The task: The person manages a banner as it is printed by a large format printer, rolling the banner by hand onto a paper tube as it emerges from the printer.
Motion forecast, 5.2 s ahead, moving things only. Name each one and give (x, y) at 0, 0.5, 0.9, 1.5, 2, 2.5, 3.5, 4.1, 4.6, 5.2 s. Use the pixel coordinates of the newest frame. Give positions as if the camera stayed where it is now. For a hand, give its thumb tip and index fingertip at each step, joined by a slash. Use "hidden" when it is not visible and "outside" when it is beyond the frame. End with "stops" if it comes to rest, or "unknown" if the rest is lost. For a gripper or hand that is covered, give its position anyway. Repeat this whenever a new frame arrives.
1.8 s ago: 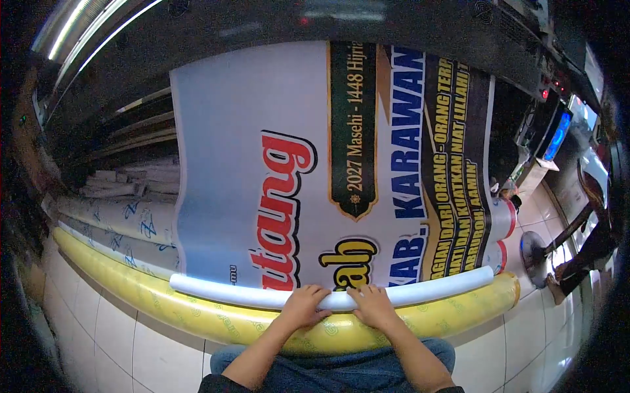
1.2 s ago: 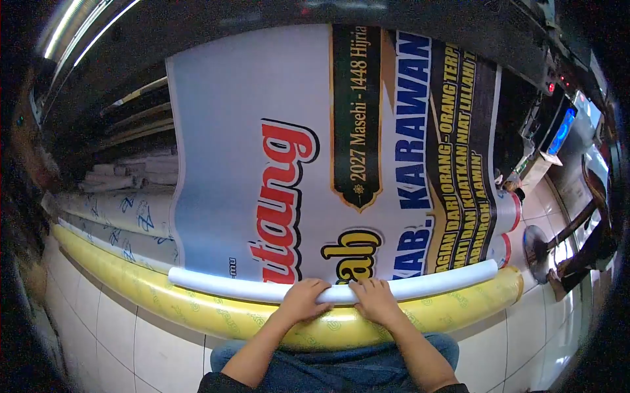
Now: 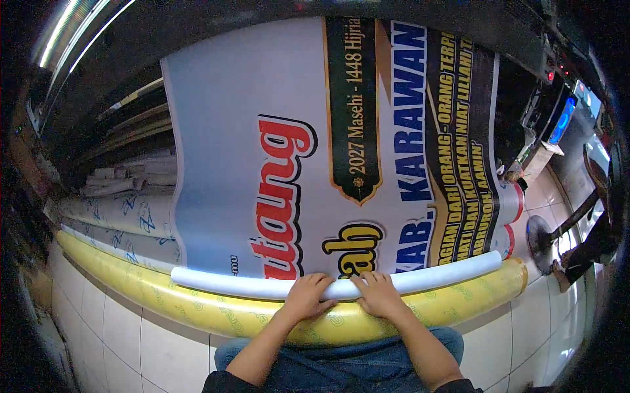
printed banner with white rolled end: (342, 289) (341, 289) (341, 288) (341, 289) (342, 289) (339, 287) (339, 274) (338, 269) stops
left hand: (335, 302)/(332, 279) (335, 302)/(332, 278) (335, 302)/(332, 279) (335, 302)/(331, 279) (335, 302)/(331, 279) (297, 296)/(295, 274) (281, 281)/(281, 257) (281, 280)/(283, 258) (284, 271)/(282, 254) (307, 277)/(314, 257)
right hand: (361, 299)/(353, 278) (360, 299)/(353, 277) (360, 300)/(354, 277) (359, 299)/(353, 277) (360, 298)/(353, 277) (383, 294)/(380, 274) (397, 276)/(392, 256) (394, 277)/(385, 259) (391, 270)/(385, 257) (392, 263)/(388, 255)

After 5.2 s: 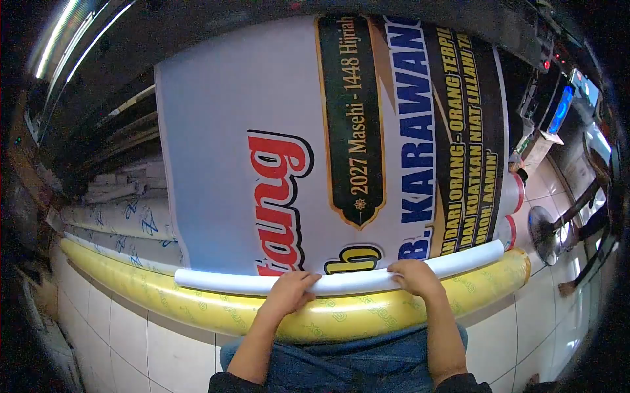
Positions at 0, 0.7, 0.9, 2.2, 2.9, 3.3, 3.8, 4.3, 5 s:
left hand: (312, 297)/(318, 277) (310, 289)/(314, 273) (322, 287)/(322, 271) (332, 286)/(327, 273) stops
right hand: (395, 278)/(391, 270) (392, 284)/(385, 271) (391, 281)/(381, 269) (373, 294)/(363, 270) (360, 287)/(361, 270) (354, 290)/(353, 264) (355, 297)/(350, 274) stops

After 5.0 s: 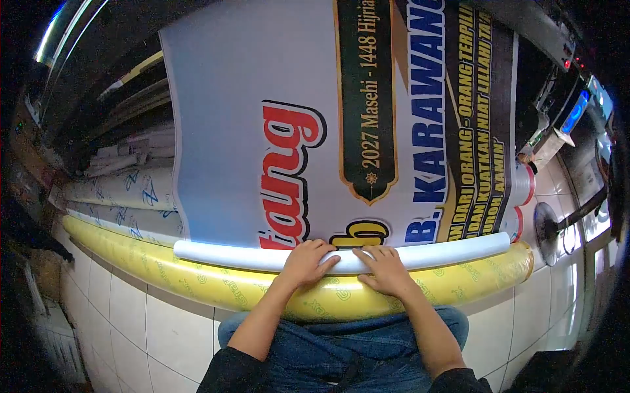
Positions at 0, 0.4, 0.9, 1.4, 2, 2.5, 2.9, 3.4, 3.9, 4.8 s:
left hand: (337, 259)/(332, 249) (337, 259)/(332, 249) (337, 259)/(333, 249) (337, 260)/(332, 249) (336, 260)/(333, 249) (337, 259)/(332, 249) (337, 260)/(333, 249) (337, 260)/(333, 250) (338, 274)/(333, 248) (338, 275)/(332, 250)

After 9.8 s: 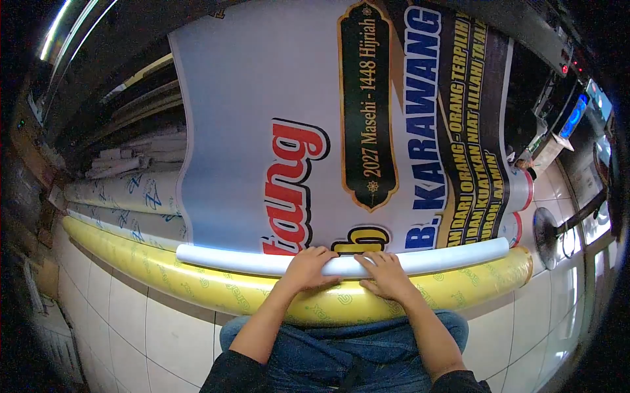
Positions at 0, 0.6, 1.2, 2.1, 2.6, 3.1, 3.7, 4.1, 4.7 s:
left hand: (339, 278)/(334, 255) (338, 278)/(335, 255) (338, 279)/(334, 255) (339, 278)/(334, 255) (339, 278)/(334, 255) (338, 279)/(334, 256) (304, 279)/(308, 252) (290, 276)/(291, 253) (294, 274)/(292, 253)
right hand: (362, 283)/(358, 257) (363, 284)/(357, 256) (362, 284)/(357, 257) (363, 283)/(357, 257) (363, 283)/(358, 257) (364, 282)/(357, 256) (393, 275)/(386, 251) (402, 273)/(396, 257) (399, 272)/(395, 252)

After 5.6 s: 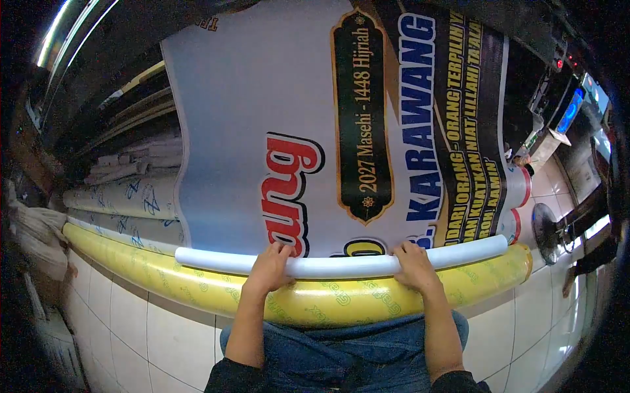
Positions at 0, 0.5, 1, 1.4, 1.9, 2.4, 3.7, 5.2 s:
printed banner with white rolled end: (345, 266) (345, 265) (346, 261) (346, 261) (347, 257) (347, 257) (348, 250) (349, 247)
left hand: (293, 282)/(293, 256) (291, 272)/(289, 258) (290, 275)/(290, 252) (289, 273)/(290, 253) (291, 263)/(289, 249) (287, 270)/(290, 248) (290, 258)/(289, 248) (303, 258)/(300, 238)
right hand: (397, 275)/(392, 253) (398, 271)/(392, 255) (402, 267)/(395, 249) (407, 265)/(401, 250) (408, 259)/(400, 246) (414, 255)/(406, 244) (405, 251)/(399, 241) (396, 258)/(392, 233)

